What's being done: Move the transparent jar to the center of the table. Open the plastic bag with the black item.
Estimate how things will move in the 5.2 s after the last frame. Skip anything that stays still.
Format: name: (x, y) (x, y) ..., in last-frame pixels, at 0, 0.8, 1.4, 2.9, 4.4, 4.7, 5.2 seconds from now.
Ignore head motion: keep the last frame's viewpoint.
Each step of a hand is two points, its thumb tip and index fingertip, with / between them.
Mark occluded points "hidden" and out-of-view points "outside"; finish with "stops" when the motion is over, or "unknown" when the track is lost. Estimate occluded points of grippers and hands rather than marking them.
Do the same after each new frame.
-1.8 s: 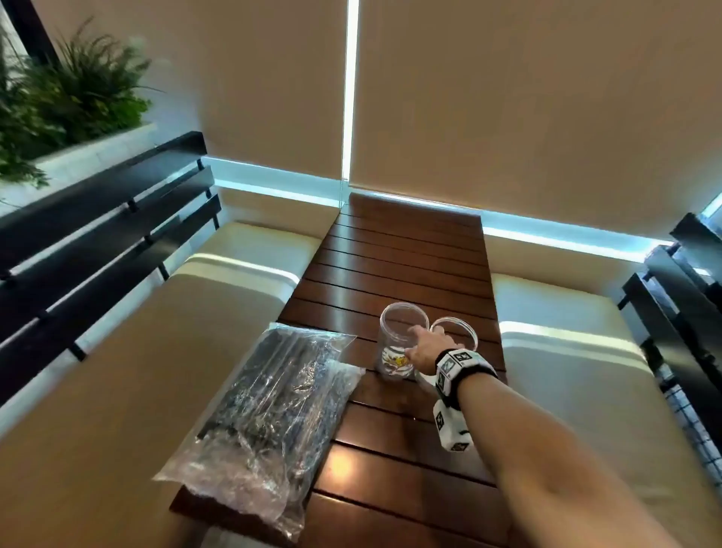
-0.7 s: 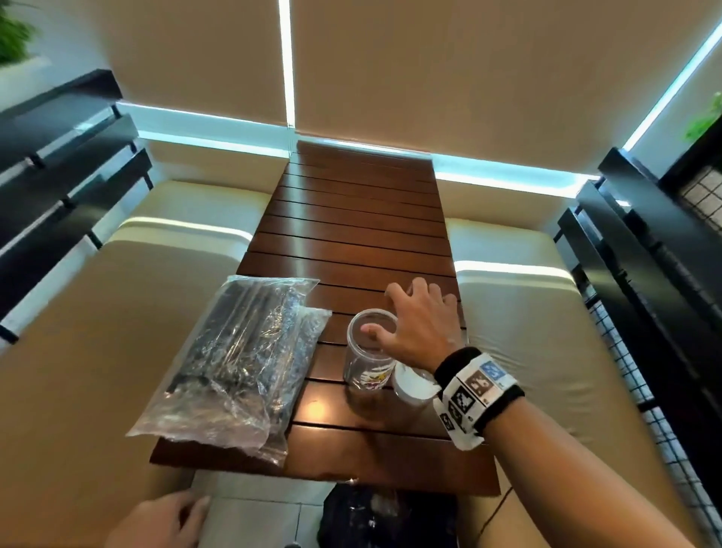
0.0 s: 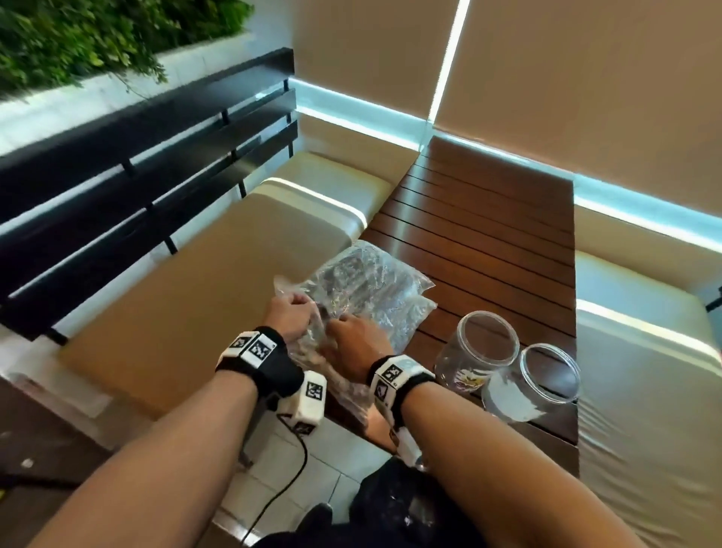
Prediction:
clear plastic bag of black straws: (355, 296) (352, 279) (348, 277) (386, 276) (386, 285) (396, 280) (418, 264)
left hand: (312, 315)/(316, 314) (357, 253)/(361, 250) (351, 240)/(352, 239) (371, 257)/(366, 260) (378, 297)/(370, 309) (397, 307)/(387, 333) (407, 264)/(401, 278)
right hand: (318, 342)/(331, 339) (357, 265)/(371, 267) (362, 251)/(363, 241) (425, 252)/(416, 238) (391, 301)/(390, 303) (407, 302)/(406, 306) (428, 293)/(434, 301)

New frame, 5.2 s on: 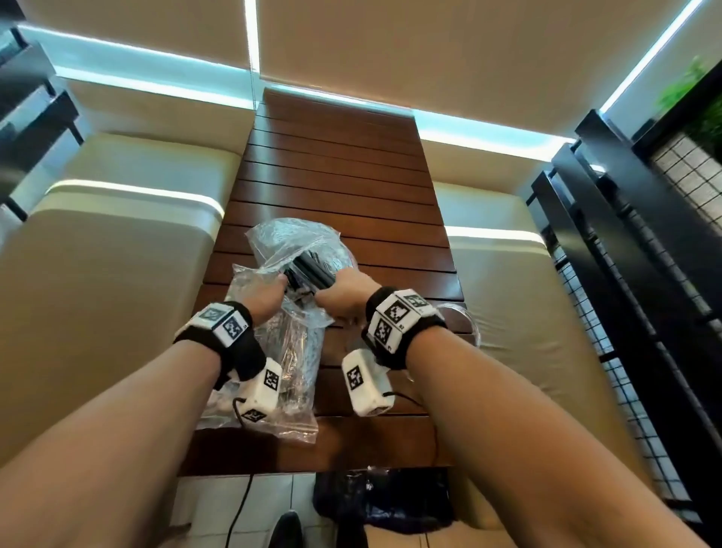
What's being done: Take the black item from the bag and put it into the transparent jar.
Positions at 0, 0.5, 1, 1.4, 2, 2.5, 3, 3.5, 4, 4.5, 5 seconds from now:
clear plastic bag of black straws: (296, 262) (310, 274) (307, 268) (307, 268) (307, 268) (316, 274) (308, 266) (289, 261) (290, 256) (289, 255) (298, 263)
bundle of black straws: (312, 273) (379, 226) (378, 246) (394, 283) (393, 302) hidden hidden hidden hidden hidden hidden
bundle of black straws: hidden hidden hidden hidden hidden hidden hidden hidden hidden (284, 278) (311, 250)
left hand: (282, 270)/(281, 284) (293, 255)/(256, 222) (394, 193)/(368, 178) (409, 272)/(400, 256) (399, 307)/(389, 271) (334, 275)/(325, 209) (270, 258)/(282, 256) (255, 272)/(272, 274) (263, 267)/(280, 271) (257, 265)/(269, 271) (261, 235)/(268, 204)
right hand: (317, 300)/(327, 307) (395, 278)/(402, 272) (368, 287)/(378, 279) (373, 316)/(375, 305) (372, 318)/(379, 300) (359, 270)/(372, 265) (282, 283)/(288, 290) (284, 293)/(288, 297) (278, 273)/(283, 280) (282, 281)/(284, 283) (335, 273)/(344, 282)

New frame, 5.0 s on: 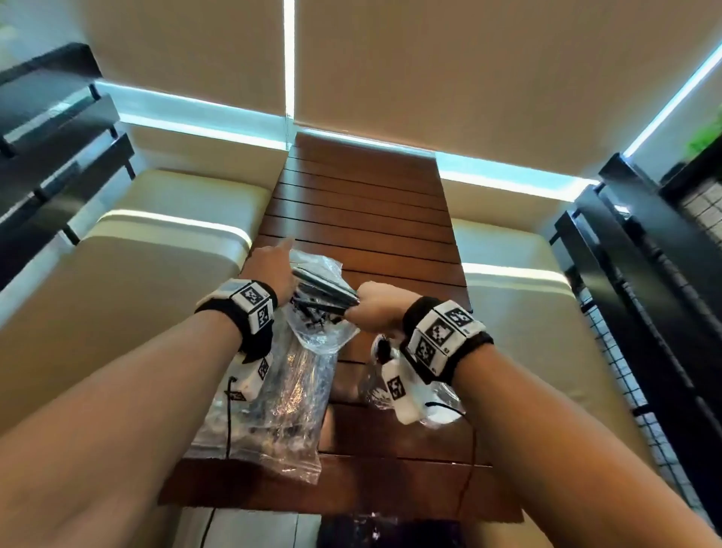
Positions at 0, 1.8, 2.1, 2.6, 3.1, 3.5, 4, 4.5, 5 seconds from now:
clear plastic bag of black straws: (316, 299) (318, 306) (318, 306) (318, 306) (318, 306) (318, 306) (320, 310) (310, 306) (305, 313)
bundle of black straws: (327, 289) (480, 248) (467, 280) (418, 347) hidden hidden hidden hidden hidden
left hand: (282, 272)/(292, 243) (494, 250)/(502, 257) (499, 293)/(491, 285) (384, 341)/(379, 317) (393, 387)/(380, 343) (391, 333)/(375, 331) (356, 322)/(350, 307) (283, 304)/(287, 298) (297, 305)/(302, 296)
right hand: (349, 312)/(357, 321) (455, 223)/(470, 201) (464, 235)/(477, 247) (406, 302)/(419, 309) (429, 393)/(415, 309) (410, 329)/(411, 304) (387, 303)/(395, 298) (326, 355)/(319, 358) (300, 326)/(305, 323)

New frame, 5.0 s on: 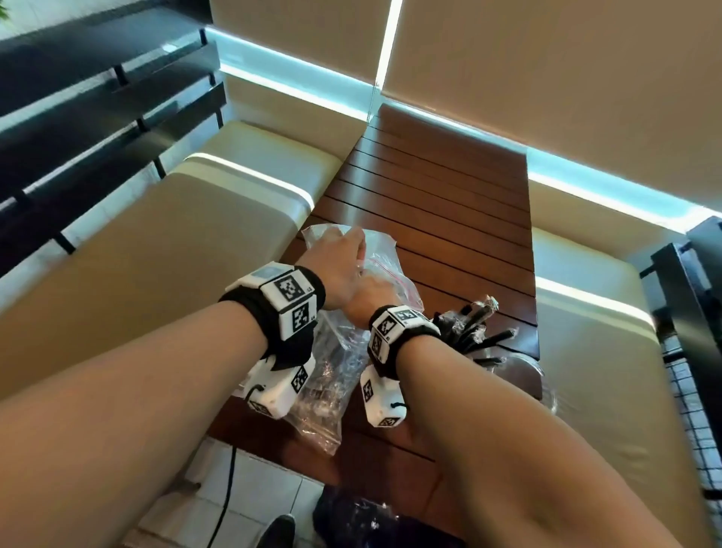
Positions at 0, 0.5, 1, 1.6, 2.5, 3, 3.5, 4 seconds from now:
clear plastic bag of black straws: (363, 269) (357, 256) (359, 257) (372, 286) (394, 299) (376, 264) stops
bundle of black straws: hidden hidden hidden (382, 276) (542, 245) (501, 168) (473, 173) (494, 232)
left hand: (354, 263)/(361, 255) (352, 261)/(359, 256) (342, 261)/(354, 254) (380, 279)/(394, 236) (389, 245)/(386, 206) (576, 86)/(539, 119) (536, 129)/(495, 168) (556, 188)/(522, 223)
right hand: (349, 290)/(355, 289) (337, 293)/(340, 292) (328, 297)/(328, 291) (389, 279)/(397, 285) (603, 265)/(610, 294) (477, 270)/(499, 234) (447, 357)/(507, 265) (429, 353)/(489, 286)

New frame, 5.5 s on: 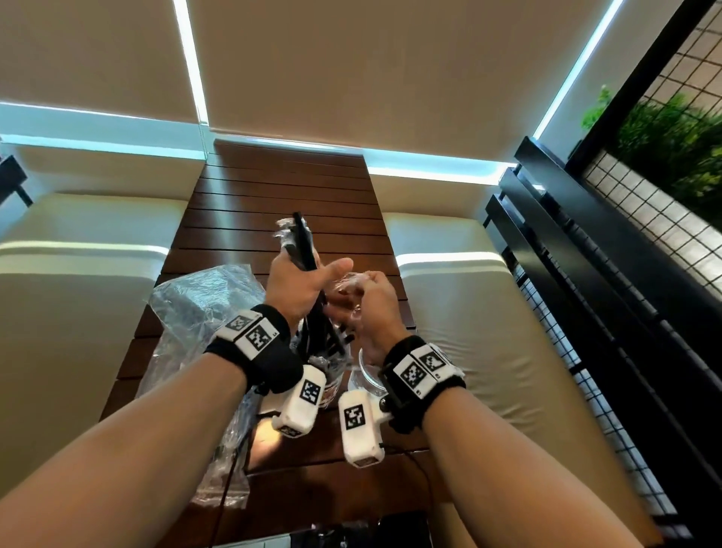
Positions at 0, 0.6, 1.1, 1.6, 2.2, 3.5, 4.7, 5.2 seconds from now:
clear plastic bag of black straws: (209, 311) (209, 311) (209, 311) (209, 311) (209, 311) (209, 311) (197, 327) (188, 315)
bundle of black straws: (309, 282) (308, 278) (302, 275) (310, 280) (322, 328) hidden hidden hidden
clear straw wrapper: (352, 289) (366, 262) (332, 262) (328, 439) hidden (276, 468) stops
left hand: (350, 258)/(321, 265) (348, 254)/(317, 251) (339, 251)/(311, 242) (339, 246)/(318, 253) (352, 325)/(324, 322) (269, 328)/(278, 317) (211, 293)/(210, 294) (196, 295)/(207, 294)
right hand: (356, 281)/(348, 278) (376, 254)/(372, 250) (318, 281)/(319, 263) (347, 404)/(347, 414) (320, 427)/(327, 413) (277, 346)/(281, 313) (248, 342)/(246, 340) (190, 345)/(211, 341)

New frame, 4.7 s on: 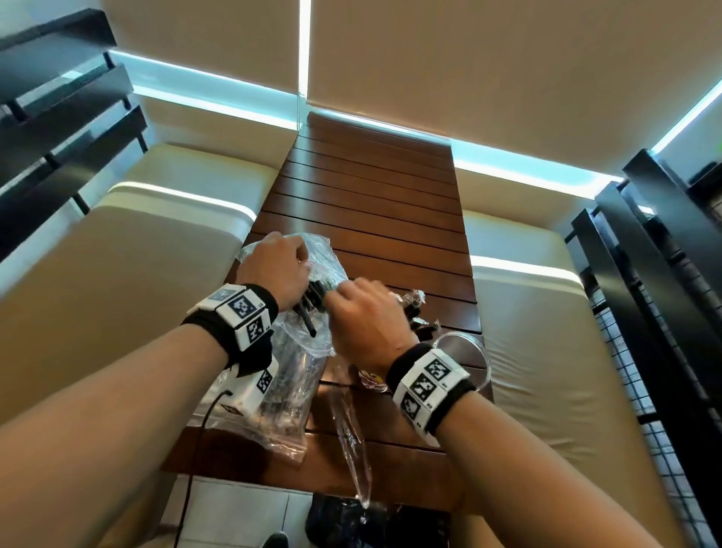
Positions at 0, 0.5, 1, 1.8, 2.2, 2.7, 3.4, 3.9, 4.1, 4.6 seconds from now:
clear plastic bag of black straws: (302, 288) (294, 273) (284, 258) (289, 272) (312, 271) (342, 294) stops
bundle of black straws: hidden hidden hidden (315, 278) (371, 267) (389, 208) (398, 209) (349, 226) (349, 248) (398, 266)
left hand: (310, 259)/(309, 259) (298, 258)/(307, 259) (294, 257)/(301, 260) (297, 237)/(300, 245) (304, 229)/(306, 233) (427, 188)/(409, 212) (421, 221)/(396, 228) (405, 203)/(363, 221) (400, 229)/(363, 244) (440, 242)/(411, 250)
right hand: (337, 312)/(335, 309) (278, 303)/(293, 302) (272, 308)/(277, 299) (321, 290)/(336, 295) (392, 291)/(404, 314) (383, 269)/(395, 273) (520, 98)/(481, 88) (410, 274)/(436, 235) (375, 369)/(416, 272) (366, 341)/(409, 281)

